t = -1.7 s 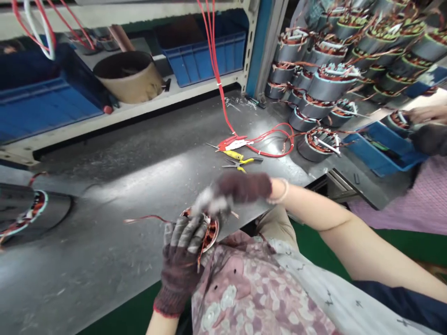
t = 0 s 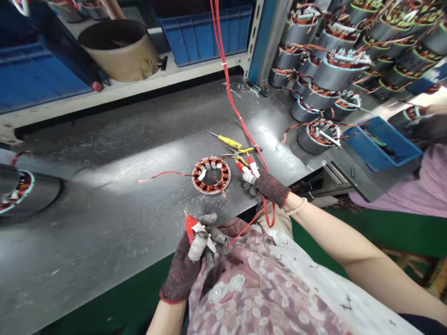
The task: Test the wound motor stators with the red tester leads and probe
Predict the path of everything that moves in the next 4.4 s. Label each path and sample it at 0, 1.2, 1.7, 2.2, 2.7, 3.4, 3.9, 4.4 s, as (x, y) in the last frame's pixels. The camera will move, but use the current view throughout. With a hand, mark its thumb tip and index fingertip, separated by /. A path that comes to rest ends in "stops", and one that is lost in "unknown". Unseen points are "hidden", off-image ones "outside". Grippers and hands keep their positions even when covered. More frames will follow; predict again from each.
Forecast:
red tester leads with clips: (253, 181) (234, 190) (236, 183) (234, 190) (232, 191) (234, 194) (236, 201) (256, 189)
right hand: (238, 177)/(246, 179) (240, 206)/(225, 189) (241, 193)/(235, 174) (243, 204)/(230, 187) (249, 199)/(229, 192) (241, 208)/(224, 196) (254, 202)/(243, 184) (260, 176)/(260, 162)

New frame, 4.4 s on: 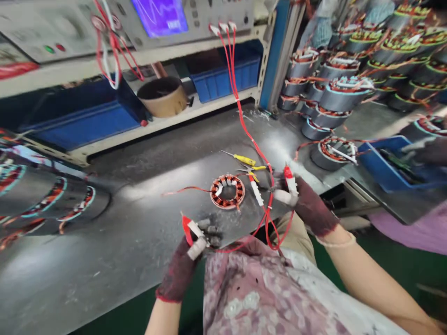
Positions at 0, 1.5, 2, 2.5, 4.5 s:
copper-wound motor stator: (228, 192) (228, 192) (228, 192) (228, 192) (242, 184)
red tester leads with clips: (269, 205) (281, 211) (248, 164) (228, 134) (226, 119)
yellow-handled probe: (242, 159) (242, 159) (242, 159) (242, 159) (300, 147)
left hand: (207, 240)/(206, 229) (266, 230)/(261, 205) (233, 238)/(241, 233) (210, 186)/(212, 174) (234, 196)/(234, 187)
right hand: (273, 193)/(273, 179) (289, 227)/(278, 220) unknown

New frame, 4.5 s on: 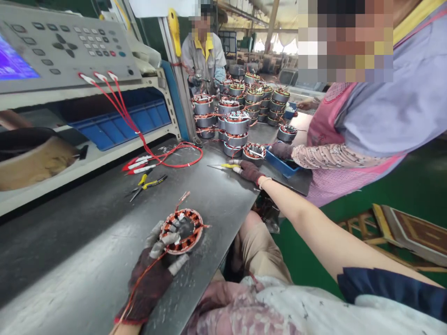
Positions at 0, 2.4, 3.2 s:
copper-wound motor stator: (182, 232) (189, 199) (187, 202)
left hand: (179, 250)/(175, 239) (193, 219)/(190, 198) (195, 220)/(191, 201)
right hand: (233, 169)/(229, 163) (230, 174)/(228, 169) (230, 177)/(231, 174)

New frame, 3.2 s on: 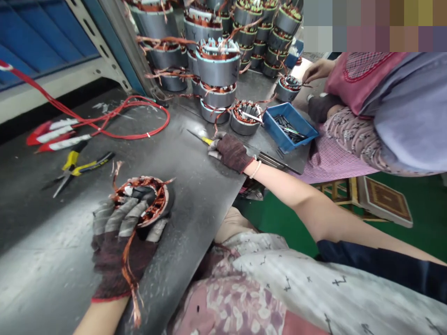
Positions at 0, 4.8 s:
copper-wound motor stator: (142, 202) (159, 204)
yellow-handled probe: (207, 141) (214, 208)
left hand: (161, 218)/(149, 201) (180, 219)/(173, 210)
right hand: (210, 154)/(212, 150) (216, 218)/(206, 205)

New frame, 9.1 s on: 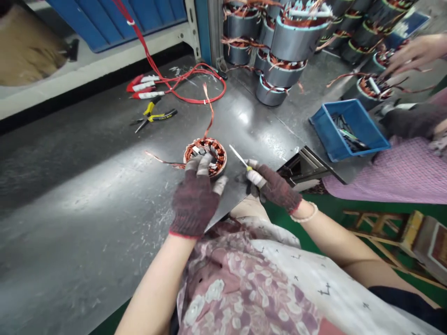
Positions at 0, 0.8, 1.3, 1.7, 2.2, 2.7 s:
yellow-handled probe: (249, 168) (240, 194) (231, 186) (242, 193) (236, 181) (249, 177)
left hand: (210, 181)/(205, 164) (216, 177)/(212, 164) (218, 176)/(213, 166) (219, 176)/(215, 165) (220, 177)/(214, 165) (210, 162)/(211, 165)
right hand: (249, 168)/(243, 158) (242, 201)/(235, 187) (229, 187)/(224, 184) (240, 198)/(234, 187) (233, 188)/(228, 180) (248, 184)/(243, 171)

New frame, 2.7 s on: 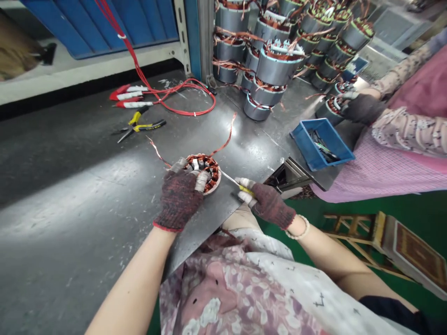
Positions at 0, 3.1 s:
yellow-handled probe: (242, 188) (272, 135)
left hand: (203, 174)/(203, 177) (194, 170)/(194, 168)
right hand: (241, 194)/(235, 182) (257, 137)/(247, 140)

